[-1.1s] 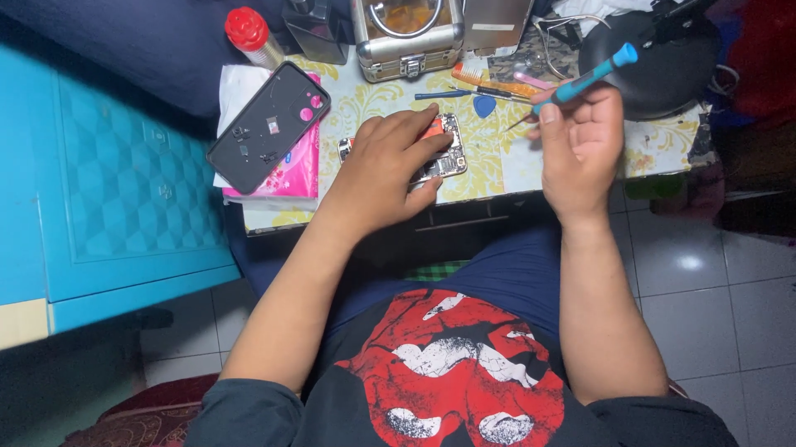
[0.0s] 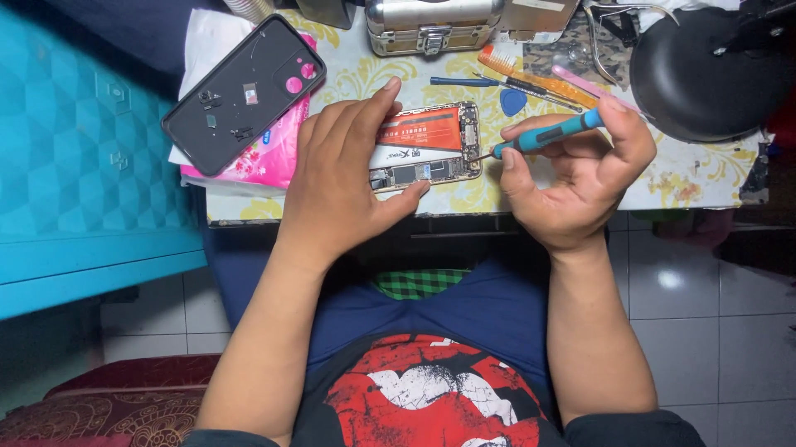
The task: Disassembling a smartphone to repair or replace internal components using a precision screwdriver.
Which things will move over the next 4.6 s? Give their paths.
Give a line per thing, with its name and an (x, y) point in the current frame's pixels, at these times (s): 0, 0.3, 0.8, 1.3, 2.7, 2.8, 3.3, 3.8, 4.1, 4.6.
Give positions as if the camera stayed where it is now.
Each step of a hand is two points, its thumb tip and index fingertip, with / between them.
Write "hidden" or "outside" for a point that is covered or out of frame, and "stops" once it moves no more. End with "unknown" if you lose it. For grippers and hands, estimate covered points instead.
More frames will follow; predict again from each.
teal precision screwdriver: (551, 133) (564, 125) (577, 110) (575, 106) (581, 77) (604, 76) (602, 102) (571, 97) (557, 104) (559, 112)
opened smartphone with orange battery: (410, 149) (410, 149) (410, 149) (410, 149) (412, 149) (414, 152) (400, 159) (406, 181) stops
left hand: (424, 184)/(395, 86) (424, 180)/(395, 85) (425, 185)/(396, 94) (425, 185)/(395, 89) (414, 196)/(413, 86) (412, 208)/(420, 80) (411, 157)/(405, 102) (409, 178)/(412, 84) (412, 178)/(412, 95) (405, 176)/(413, 92)
right hand: (509, 152)/(599, 113) (532, 134)/(630, 89) (537, 129)/(635, 75) (539, 126)/(632, 72) (557, 85)/(666, 29) (580, 82)/(700, 35) (559, 112)/(709, 90) (534, 104)/(675, 91) (512, 110)/(653, 98) (513, 118)/(655, 111)

